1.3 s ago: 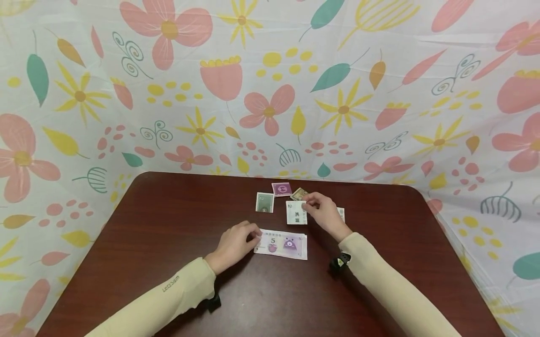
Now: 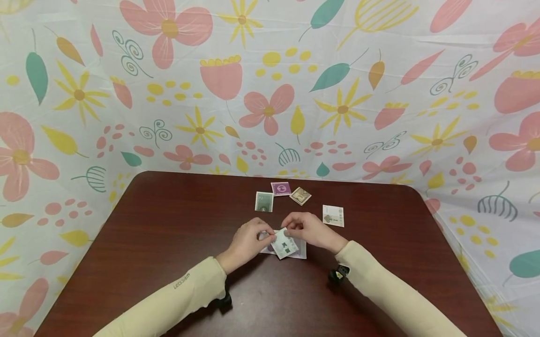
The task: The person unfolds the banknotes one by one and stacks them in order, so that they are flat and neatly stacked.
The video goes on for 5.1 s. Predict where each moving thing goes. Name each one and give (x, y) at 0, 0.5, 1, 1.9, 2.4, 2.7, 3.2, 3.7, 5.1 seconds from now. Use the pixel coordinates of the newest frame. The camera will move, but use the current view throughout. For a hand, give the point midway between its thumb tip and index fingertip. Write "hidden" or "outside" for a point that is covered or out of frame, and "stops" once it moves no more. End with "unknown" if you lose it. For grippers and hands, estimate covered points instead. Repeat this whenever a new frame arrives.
pale green banknote: (284, 244) (284, 241) (280, 228) (281, 223) (282, 234) (281, 240) stops
left hand: (284, 237) (282, 233) (276, 224) (268, 220) (268, 234) (268, 240) (266, 240) (264, 243) (266, 239)
right hand: (293, 231) (291, 224) (297, 221) (309, 222) (310, 232) (309, 236) (308, 236) (312, 238) (334, 214)

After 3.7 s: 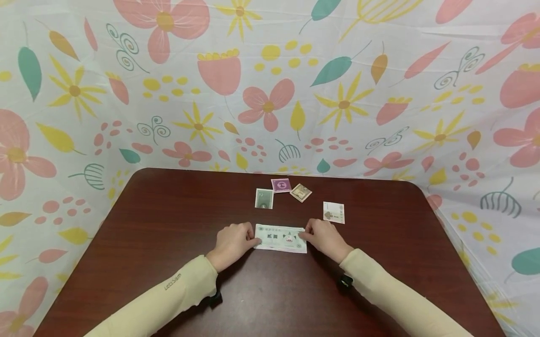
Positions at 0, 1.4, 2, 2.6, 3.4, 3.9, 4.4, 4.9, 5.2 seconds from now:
white-beige banknote: (334, 213) (334, 213) (334, 214) (335, 215) (332, 219) (323, 225) (298, 233) (289, 236) (283, 227)
left hand: (264, 241) (266, 236) (267, 236) (267, 236) (266, 236) (267, 236) (285, 233) (287, 232) (281, 227)
right hand: (312, 235) (335, 211) (347, 210) (350, 211) (346, 210) (330, 212) (305, 221) (294, 222) (296, 213)

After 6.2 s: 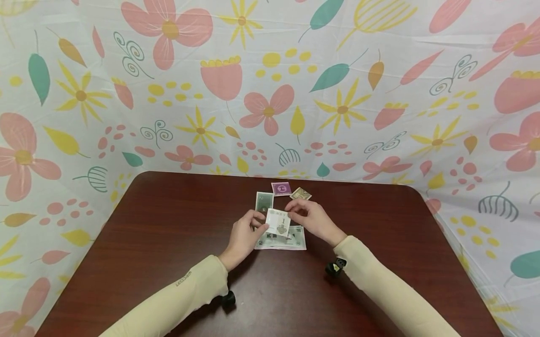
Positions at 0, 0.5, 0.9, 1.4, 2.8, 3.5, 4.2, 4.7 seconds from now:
white-beige banknote: (278, 223) (277, 221) (278, 221) (279, 220) (281, 233) (281, 235) stops
left hand: (275, 223) (275, 224) (271, 223) (266, 223) (270, 234) (269, 236) stops
right hand: (296, 213) (295, 211) (301, 212) (309, 214) (307, 231) (306, 233) stops

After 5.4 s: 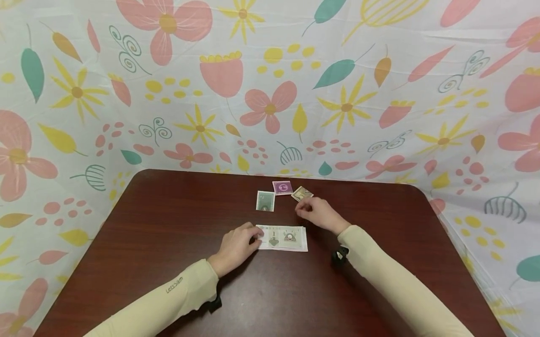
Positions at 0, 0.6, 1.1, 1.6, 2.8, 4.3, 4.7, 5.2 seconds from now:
magenta banknote: (283, 187) (283, 187) (282, 188) (285, 188) (294, 191) (282, 234) (276, 230) (277, 228)
left hand: (270, 239) (270, 238) (270, 238) (271, 238) (270, 238) (278, 231) (276, 229) (276, 226)
right hand: (306, 212) (298, 188) (297, 185) (300, 188) (312, 192) (298, 232) (294, 228) (295, 225)

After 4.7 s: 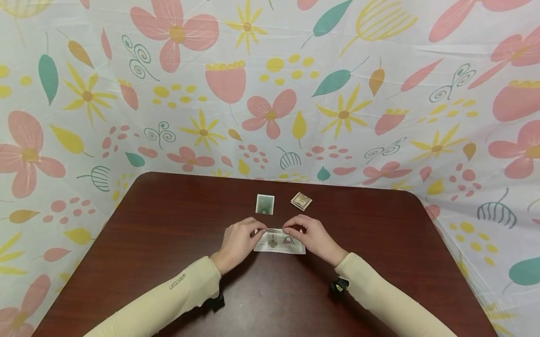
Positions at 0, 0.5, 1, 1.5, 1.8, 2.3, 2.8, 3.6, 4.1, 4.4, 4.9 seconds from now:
right hand: (292, 230) (293, 227) (294, 225) (293, 224) (291, 224) (291, 227) (296, 225) (304, 231) (304, 234) stops

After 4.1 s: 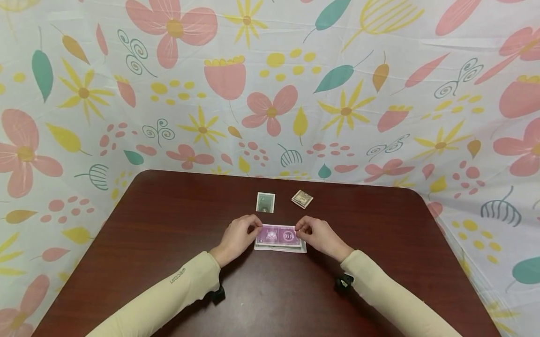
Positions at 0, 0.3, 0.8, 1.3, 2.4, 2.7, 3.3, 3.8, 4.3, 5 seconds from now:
dark green banknote: (265, 202) (265, 202) (265, 202) (265, 202) (265, 202) (265, 204) (263, 206) (265, 209) (275, 214) (280, 218)
left hand: (270, 229) (271, 231) (271, 233) (269, 232) (272, 198) (271, 200) (268, 203) (266, 206) (275, 211) (279, 217)
right hand: (306, 232) (306, 234) (305, 236) (305, 237) (304, 237) (304, 237) (304, 237) (304, 235) (297, 217) (297, 215)

